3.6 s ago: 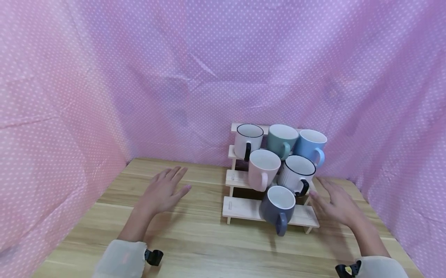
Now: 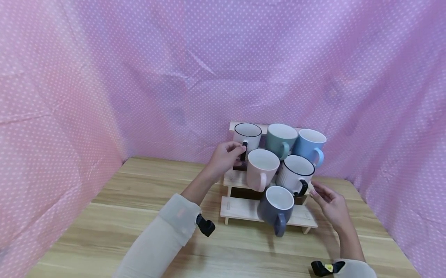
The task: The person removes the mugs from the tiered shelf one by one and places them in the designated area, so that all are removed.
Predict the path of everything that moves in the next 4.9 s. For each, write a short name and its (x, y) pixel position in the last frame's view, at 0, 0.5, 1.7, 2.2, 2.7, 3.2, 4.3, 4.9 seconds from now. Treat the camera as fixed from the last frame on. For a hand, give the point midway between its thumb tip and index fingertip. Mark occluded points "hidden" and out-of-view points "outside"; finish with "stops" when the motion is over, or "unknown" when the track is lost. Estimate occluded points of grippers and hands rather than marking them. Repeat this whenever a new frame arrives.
white mug with black rim and handle: (247, 139) (245, 139) (229, 139) (200, 135) (173, 146) (160, 152) (155, 158) (155, 158)
left hand: (244, 149) (236, 147) (213, 141) (186, 140) (160, 153) (147, 160) (143, 166) (144, 166)

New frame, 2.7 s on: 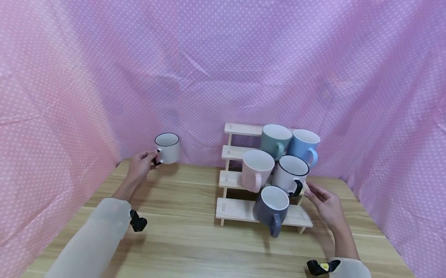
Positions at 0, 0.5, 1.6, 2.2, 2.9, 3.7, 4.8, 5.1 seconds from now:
white mug with black rim and handle: (167, 148) (154, 154) (149, 161) stops
left hand: (154, 155) (141, 162) (137, 169) (138, 169) (131, 164) (129, 149) (173, 146) (187, 146)

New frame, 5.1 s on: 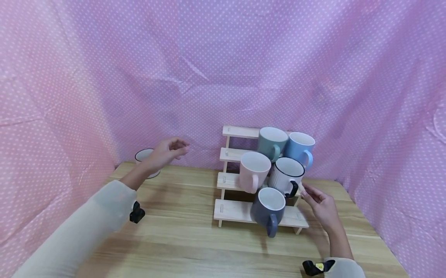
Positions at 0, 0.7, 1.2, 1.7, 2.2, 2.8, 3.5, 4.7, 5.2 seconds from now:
left hand: (186, 148) (221, 152) (240, 152) (255, 155) (263, 153) (274, 157) (277, 156) (279, 153) (278, 152)

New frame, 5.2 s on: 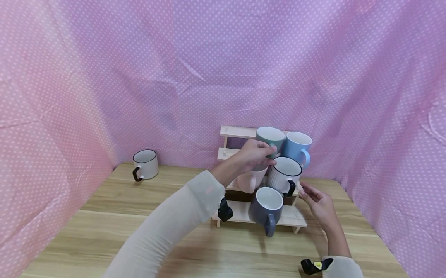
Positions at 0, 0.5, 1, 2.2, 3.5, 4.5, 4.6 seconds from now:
green mug: (270, 142) (270, 142) (271, 137) (251, 117) (192, 117) (173, 148) (171, 151)
left hand: (275, 152) (274, 150) (274, 147) (249, 126) (186, 123) (165, 153) (164, 157)

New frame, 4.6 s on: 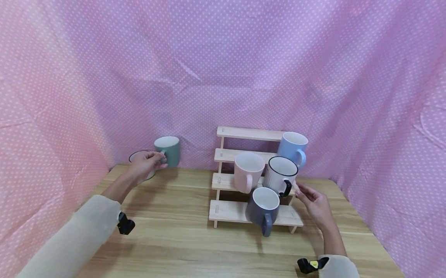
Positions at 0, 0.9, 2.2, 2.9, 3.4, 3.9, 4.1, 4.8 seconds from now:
green mug: (168, 151) (165, 165) stops
left hand: (160, 157) (156, 172) (155, 174) (156, 167) (173, 154) (193, 145) (200, 142) (234, 137)

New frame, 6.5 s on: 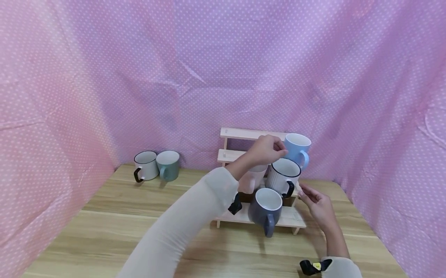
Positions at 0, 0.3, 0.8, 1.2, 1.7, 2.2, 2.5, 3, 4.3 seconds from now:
left hand: (287, 152) (293, 157) (303, 162) (306, 160) (307, 160) (309, 160) (309, 161) (308, 161) (310, 152)

